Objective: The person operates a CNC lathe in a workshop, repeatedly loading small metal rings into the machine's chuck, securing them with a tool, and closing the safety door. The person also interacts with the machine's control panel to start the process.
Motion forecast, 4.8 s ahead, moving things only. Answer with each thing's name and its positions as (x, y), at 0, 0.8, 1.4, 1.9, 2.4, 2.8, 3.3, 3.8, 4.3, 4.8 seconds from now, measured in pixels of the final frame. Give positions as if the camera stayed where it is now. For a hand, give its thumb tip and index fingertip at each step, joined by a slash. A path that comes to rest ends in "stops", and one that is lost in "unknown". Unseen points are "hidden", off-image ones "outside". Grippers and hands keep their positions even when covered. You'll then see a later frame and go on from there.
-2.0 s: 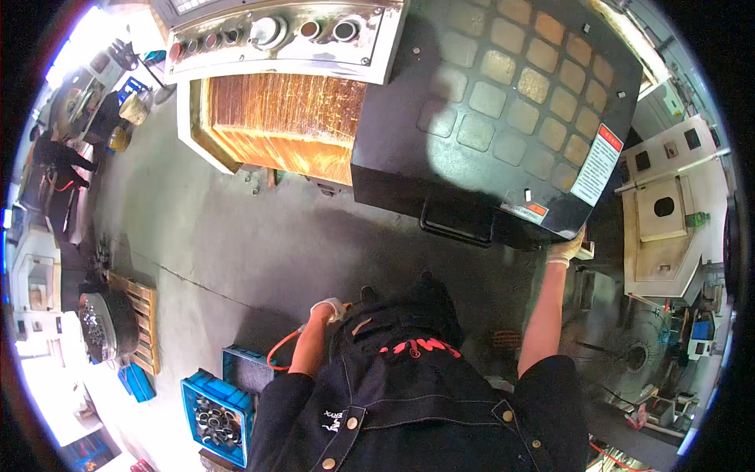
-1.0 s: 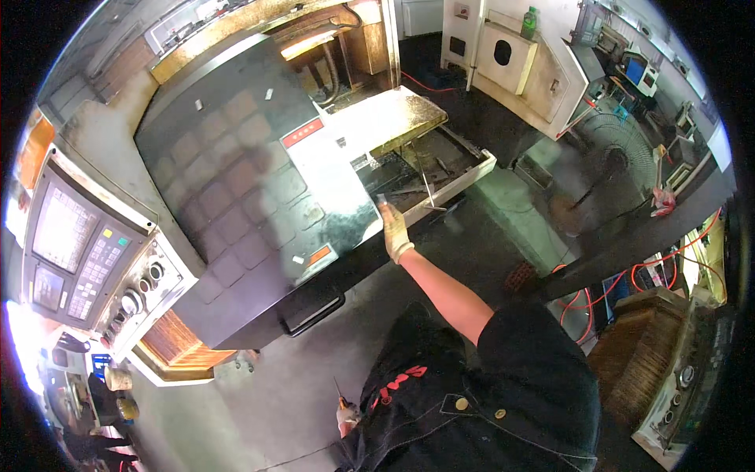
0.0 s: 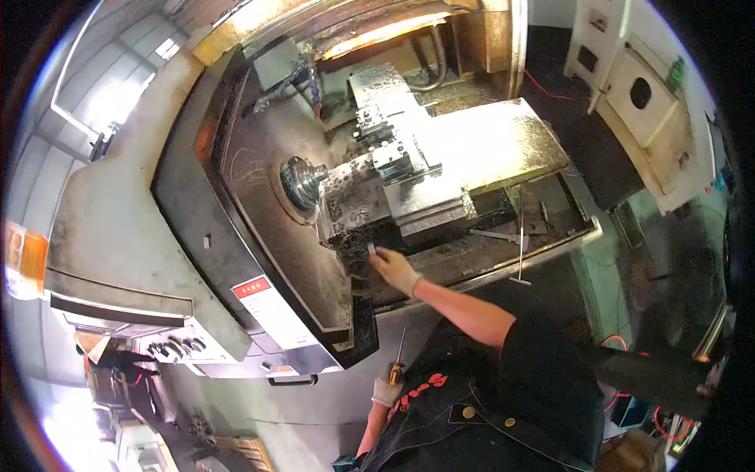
orange-handled screwdriver bunched with red-hosed air gun: (395, 369) (375, 303) (346, 252) (341, 237) (344, 234) (366, 288) (274, 404) (229, 382) (223, 389) (228, 378)
small metal ring: (372, 249) (345, 180) (328, 160) (337, 163) (332, 164) (322, 167) stops
small metal ring: (322, 175) (322, 175) (322, 175) (330, 169) (343, 162) (333, 163) (331, 164) (333, 165) (329, 169) (345, 316)
left hand: (401, 378)/(396, 368) (387, 306)/(375, 302) (353, 258)/(345, 260) (348, 244)/(338, 245) (352, 242)/(341, 243) (375, 288)/(366, 285) (275, 401)/(264, 391) (234, 386)/(207, 358) (230, 388)/(203, 367) (237, 379)/(216, 365)
right hand: (372, 258)/(374, 255) (345, 189)/(349, 188) (324, 171)/(331, 164) (336, 169)/(335, 172) (335, 172)/(335, 170) (328, 182)/(327, 167) (333, 174)/(330, 162) (334, 174)/(333, 163) (327, 183)/(328, 167) (356, 329)/(339, 319)

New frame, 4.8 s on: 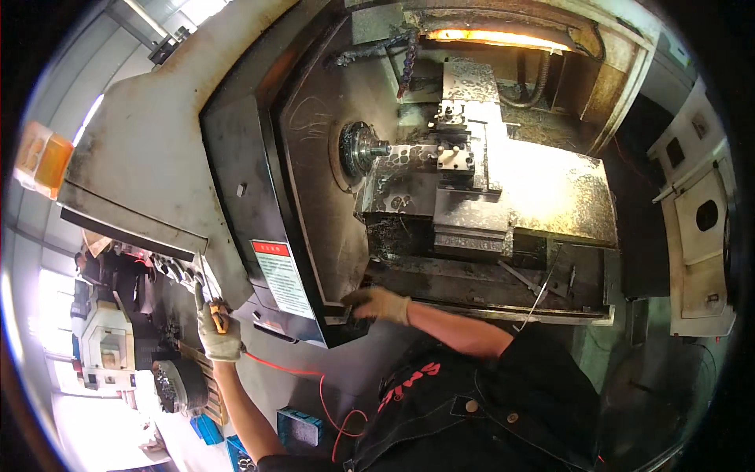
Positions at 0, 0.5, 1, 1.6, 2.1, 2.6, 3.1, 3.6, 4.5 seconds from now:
dark sliding lathe door with grid window and clean warning label: (254, 189) (266, 230) (281, 233) (346, 271) (413, 220) (330, 313) (330, 313) hidden hidden
orange-handled screwdriver bunched with red-hosed air gun: (218, 314) (381, 328) (414, 312) (349, 403) (379, 413) (363, 427) (401, 451) (387, 466) hidden
small metal ring: (352, 300) hidden hidden (457, 380) (521, 387) (303, 421) (308, 407) (311, 399) hidden
left hand: (227, 317)/(211, 298) (386, 343)/(374, 324) (416, 328)/(406, 312) (364, 407)/(357, 398) (386, 421)/(381, 418) (373, 430)/(369, 428) (407, 452)/(406, 453) (390, 462)/(391, 466) (413, 456)/(423, 453)
right hand: (356, 313)/(344, 296) (338, 348)/(333, 327) (356, 342)/(350, 326) (450, 375)/(452, 354) (531, 361)/(537, 342) (328, 401)/(318, 395) (341, 358)/(343, 352) (318, 395)/(320, 394) outside

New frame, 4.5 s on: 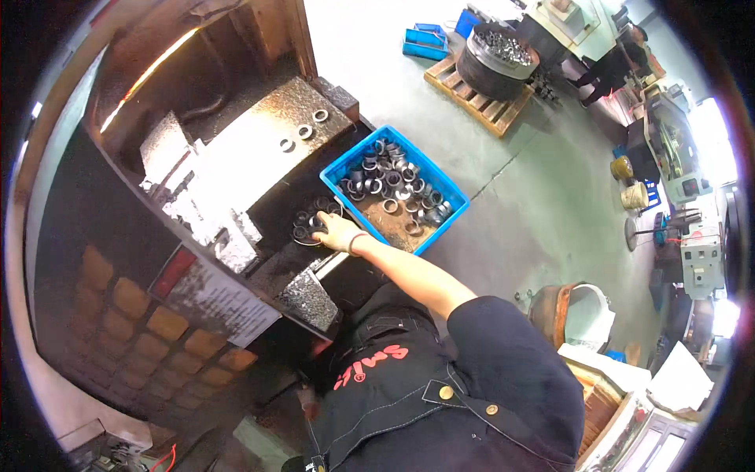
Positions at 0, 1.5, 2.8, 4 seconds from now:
dark sliding lathe door with orange grid window and grimy label: (153, 319) (153, 319) (121, 381) (65, 363)
orange-handled screwdriver bunched with red-hosed air gun: hidden (327, 400) (313, 408) (199, 334)
small metal ring: (316, 224) (322, 266) (222, 350) (201, 240)
left hand: (313, 379)/(308, 381) (334, 396)/(328, 398) (323, 408)/(316, 406) (206, 331)/(196, 327)
right hand: (320, 231)/(325, 218) (335, 256)/(325, 267) (219, 352)/(217, 354) (197, 250)/(196, 242)

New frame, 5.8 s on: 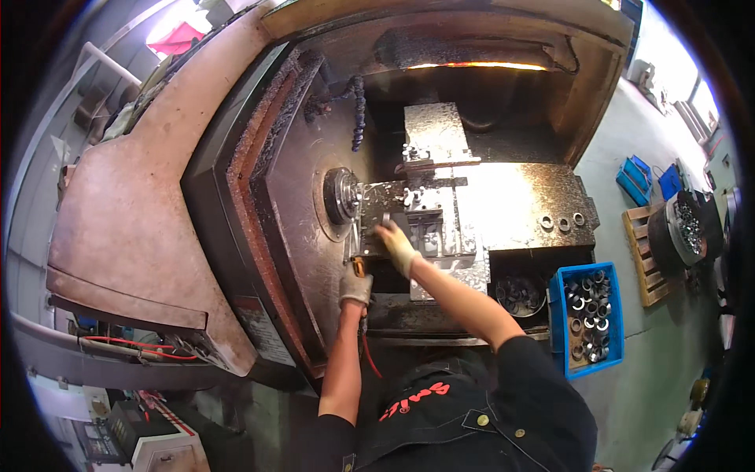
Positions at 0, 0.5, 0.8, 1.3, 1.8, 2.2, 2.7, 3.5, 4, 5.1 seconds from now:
orange-handled screwdriver bunched with red-hosed air gun: (359, 265) (349, 294) (356, 277) (349, 275) (357, 279) (356, 278) (355, 280) (343, 256) (344, 253) (354, 314)
small metal ring: (385, 223) (353, 192) (359, 189) (354, 192) (353, 200) (357, 202) (354, 203) (355, 207) (353, 204) (344, 204)
small metal ring: (355, 196) (339, 201) (344, 197) (340, 201) (354, 210) (356, 209) (355, 211) (366, 207) (367, 201) hidden
left hand: (358, 279)/(349, 269) (356, 302)/(350, 295) (359, 288)/(353, 281) (356, 283)/(350, 277) (364, 288)/(360, 279) (363, 289)/(357, 280) (361, 291)/(357, 283) (349, 265)/(342, 261) (350, 264)/(343, 259) (362, 322)/(359, 309)
right hand: (368, 232)/(365, 228) (340, 199)/(347, 198) (344, 195)/(352, 191) (342, 195)/(349, 191) (354, 194)/(352, 197) (359, 196)/(354, 199) (355, 198)/(351, 198) (354, 203)/(352, 203) (347, 208)/(348, 205) (341, 209)/(341, 205)

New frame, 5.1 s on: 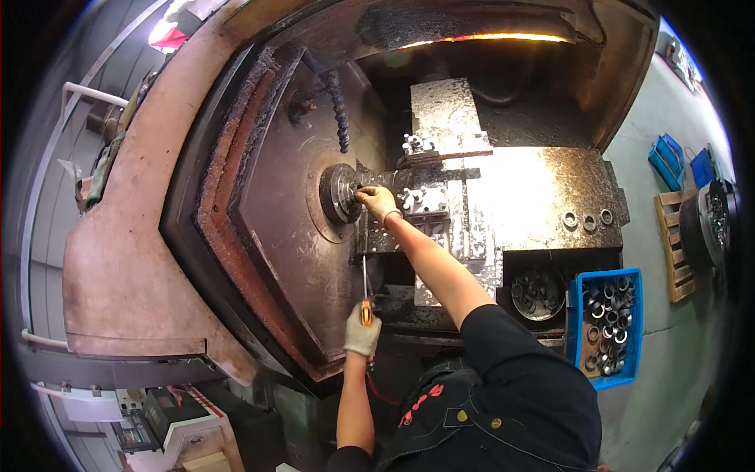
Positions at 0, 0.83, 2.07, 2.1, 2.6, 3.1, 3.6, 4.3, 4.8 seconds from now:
dark sliding lathe door with orange grid window and grimy label: (203, 248) (203, 248) (203, 248) (203, 248) (202, 343) (213, 360) (323, 451) outside outside
orange-handled screwdriver bunched with red-hosed air gun: (366, 310) (274, 419) (223, 379) (224, 377) (247, 374) (254, 387) (395, 439) (487, 467) outside
small metal ring: (357, 195) (359, 188) (361, 192) (357, 193) (346, 206) (346, 206) hidden hidden hidden
small metal ring: hidden hidden hidden hidden hidden (343, 377) (445, 382) outside outside
left hand: (374, 320)/(371, 306) (272, 411)/(259, 404) (231, 376)/(214, 368) (233, 376)/(215, 367) (251, 373)/(234, 361) (266, 387)/(241, 368) (402, 444)/(410, 429) (479, 469)/(490, 466) outside
right hand: (357, 197)/(358, 192) (365, 183)/(368, 181) (369, 193)/(369, 185) (368, 197)/(369, 189) (350, 379)/(340, 363) (340, 390)/(338, 367) (431, 402)/(434, 379) outside outside

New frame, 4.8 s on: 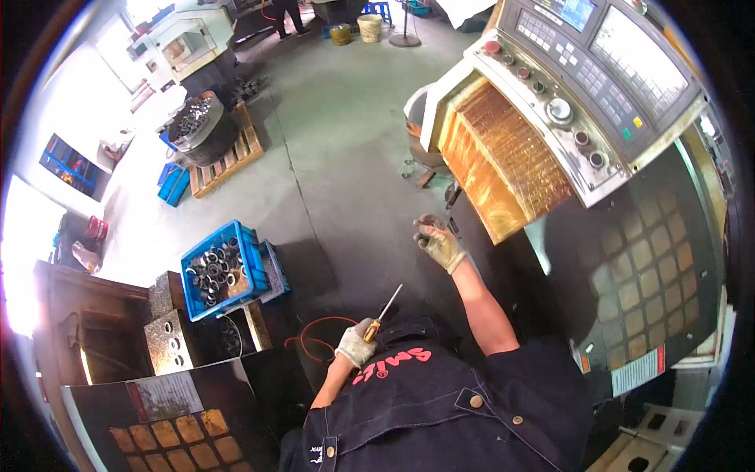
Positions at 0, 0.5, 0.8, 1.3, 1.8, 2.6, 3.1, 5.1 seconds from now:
dark sliding lathe door with grid window and clean warning label: (631, 277) (631, 277) (631, 277) (631, 277) (631, 277) (631, 277) (631, 277) (653, 285)
orange-handled screwdriver bunched with red-hosed air gun: (373, 328) (414, 358) (423, 367) (449, 383) (457, 382) (462, 361) (459, 324) (384, 309)
small metal ring: (423, 237) (475, 315) (484, 332) (483, 364) (494, 371) (492, 365) (503, 373) hidden
left hand: (375, 338)/(376, 324) (409, 367)/(413, 356) (419, 374)/(422, 366) (445, 390)/(446, 381) (449, 388)/(454, 378) (454, 365)/(461, 358) (455, 338)/(464, 329) (384, 317)/(380, 312)
right hand: (424, 230)/(425, 220) (478, 303)/(474, 303) (490, 321)/(484, 321) (486, 352)/(481, 353) (498, 361)/(495, 360) (505, 356)/(496, 356) (509, 370)/(506, 365) (578, 392)/(581, 379)

